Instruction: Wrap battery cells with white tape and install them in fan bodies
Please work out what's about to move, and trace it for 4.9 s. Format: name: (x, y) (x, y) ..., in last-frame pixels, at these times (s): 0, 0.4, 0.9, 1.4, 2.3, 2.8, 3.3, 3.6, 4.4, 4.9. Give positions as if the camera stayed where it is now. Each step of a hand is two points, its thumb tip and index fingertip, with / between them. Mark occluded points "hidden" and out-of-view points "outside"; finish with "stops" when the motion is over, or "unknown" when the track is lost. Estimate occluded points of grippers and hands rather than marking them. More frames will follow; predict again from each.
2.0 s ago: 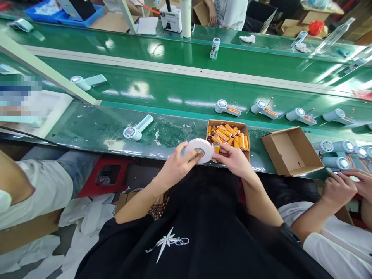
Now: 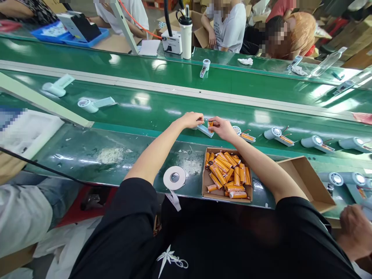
white tape roll: (174, 177) (174, 177) (174, 177) (172, 180) (169, 189) (124, 180) (186, 196) (191, 197) (198, 203) (170, 172)
light blue fan body: (202, 128) (205, 128) (209, 128) (238, 130) stops
orange battery cell: (212, 124) (226, 128) (246, 134) stops
orange battery cell: hidden hidden hidden hidden hidden hidden (227, 197) (220, 202) (222, 187) (268, 190)
left hand: (202, 123)/(202, 123) (206, 120)/(207, 120) (204, 131)/(203, 125) (170, 192)/(174, 185) (162, 197)/(172, 198) (141, 193)/(132, 187) (177, 205)/(191, 203) (179, 207)/(196, 205) (200, 216)/(207, 210) (151, 138)/(152, 135)
right hand: (209, 128)/(207, 122) (206, 133)/(204, 129) (230, 128)/(227, 125) (202, 208)/(199, 190) (177, 218)/(178, 213) (213, 176)/(214, 168) (233, 194)/(235, 182) (222, 203)/(232, 195) (227, 181)/(229, 172) (267, 191)/(274, 191)

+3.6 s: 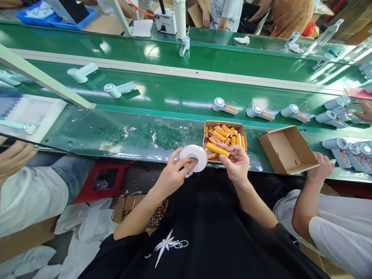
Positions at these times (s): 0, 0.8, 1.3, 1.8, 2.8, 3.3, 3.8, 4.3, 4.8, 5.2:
white tape roll: (193, 159) (200, 164) (173, 145) (173, 145) (173, 145) (173, 145) (173, 145) (173, 145) (171, 151) (146, 147)
light blue fan body: (118, 90) (118, 90) (118, 90) (169, 88) (204, 97) (211, 97) (214, 97) (222, 100) (239, 106) (239, 106)
light blue fan body: (81, 74) (81, 74) (81, 74) (81, 74) (81, 74) (103, 69) (127, 68) (149, 110) stops
orange battery cell: (218, 150) (220, 142) (260, 149) (273, 133) (214, 106) (224, 109) (227, 110) (230, 107) (253, 109) (253, 109)
left hand: (183, 167)/(198, 162) (201, 174)/(207, 167) (152, 114)/(153, 113) (166, 97)/(166, 98) (201, 103)/(202, 96) (111, 80)/(96, 70) (131, 81)/(124, 75) (166, 132)/(166, 125) (169, 162)/(173, 156) (151, 156)/(155, 148)
right hand: (220, 155)/(228, 151) (224, 140)/(225, 136) (259, 149)/(266, 151) (270, 133)/(279, 126) (212, 111)/(210, 111) (222, 112)/(222, 113) (226, 112)/(225, 113) (228, 111)/(229, 106) (181, 174)/(179, 168) (190, 164)/(189, 159)

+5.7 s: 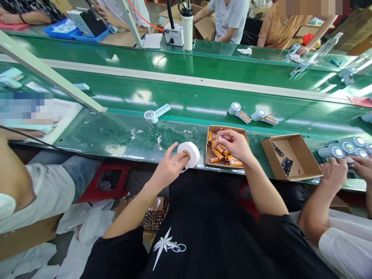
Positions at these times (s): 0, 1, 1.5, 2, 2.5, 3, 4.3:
white tape roll: (188, 154) (198, 153) (180, 152) stops
light blue fan body: (156, 114) (156, 114) (156, 114) (188, 108) (198, 110) (200, 106) hidden
light blue fan body: (79, 88) (79, 88) (79, 88) (79, 88) (79, 88) (79, 88) (154, 129)
orange battery cell: (224, 139) (218, 142) (238, 138) (244, 102) (203, 106) (206, 109) hidden
left hand: (181, 162)/(191, 159) (199, 162)/(203, 154) (173, 134)/(173, 128) (182, 115)/(184, 114) (197, 106)/(197, 108) (196, 108)/(196, 103) (179, 135)/(182, 129)
right hand: (216, 139)/(215, 136) (215, 143)/(221, 132) (239, 139)/(248, 132) (242, 109)/(252, 102) (202, 111)/(199, 106) (206, 114)/(204, 112) unknown

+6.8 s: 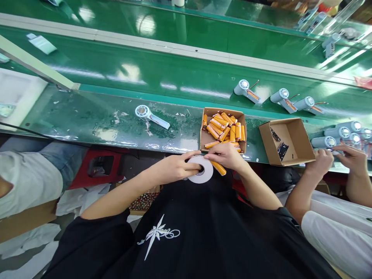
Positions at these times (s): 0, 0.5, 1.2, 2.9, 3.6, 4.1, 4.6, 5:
white tape roll: (199, 169) (200, 154) (129, 130) stops
light blue fan body: (149, 115) (149, 115) (149, 115) hidden (207, 99) (212, 92) (216, 85) (221, 89)
orange battery cell: (219, 167) (220, 142) (242, 138) (211, 93) (213, 102) (219, 94) (227, 84) (227, 84)
left hand: (192, 171)/(199, 173) (196, 160)/(204, 159) (134, 132)/(135, 122) unknown
right hand: (204, 157)/(207, 160) (218, 143)/(220, 132) (241, 137)/(250, 128) (208, 92)/(208, 85) (210, 102)/(208, 95) (207, 102)/(208, 102) (243, 75)/(236, 80) (251, 130)/(245, 128)

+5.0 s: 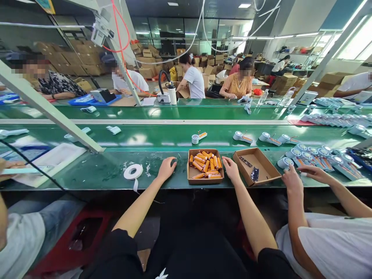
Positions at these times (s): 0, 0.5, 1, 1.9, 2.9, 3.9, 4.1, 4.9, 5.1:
white tape roll: (133, 171) (133, 171) (133, 171) (133, 171) (133, 171) (133, 171) (133, 171) (152, 183) (153, 178)
light blue fan body: (198, 138) (198, 138) (201, 138) (201, 145) (201, 142) (207, 143) (209, 143) (203, 139) (203, 139)
orange battery cell: (203, 135) (203, 135) (204, 133) (206, 144) hidden hidden (212, 143) (197, 141) (197, 141)
left hand: (175, 162)/(177, 158) (189, 145)/(190, 140) (204, 146)/(203, 137) (198, 147)/(198, 140) (197, 147)/(197, 139) (196, 145)/(196, 140) (182, 147)/(183, 146) (156, 194)/(152, 186) (150, 187)/(156, 181)
right hand: (223, 158)/(221, 159) (207, 135)/(209, 137) (208, 131)/(210, 130) (210, 145)/(212, 144) unknown

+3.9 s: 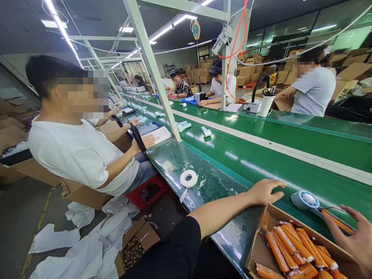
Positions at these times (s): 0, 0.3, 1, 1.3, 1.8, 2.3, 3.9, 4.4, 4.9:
white tape roll: (188, 178) (188, 178) (197, 215) (201, 208) (214, 210) (231, 246) (217, 199) stops
light blue fan body: (312, 204) (315, 206) (344, 231) stops
light blue fan body: (206, 132) (206, 132) (206, 132) (206, 132) (206, 132) (206, 132) (206, 132) (222, 138) (260, 175)
orange battery cell: hidden (334, 219) (361, 272) stops
left hand: (283, 193)/(287, 185) (257, 185)/(259, 183) (194, 237)/(195, 220) (193, 218)/(202, 218) (207, 221)/(217, 220) (217, 245)/(230, 253) (216, 208)/(222, 199) (228, 138)/(221, 136) (246, 173)/(256, 177)

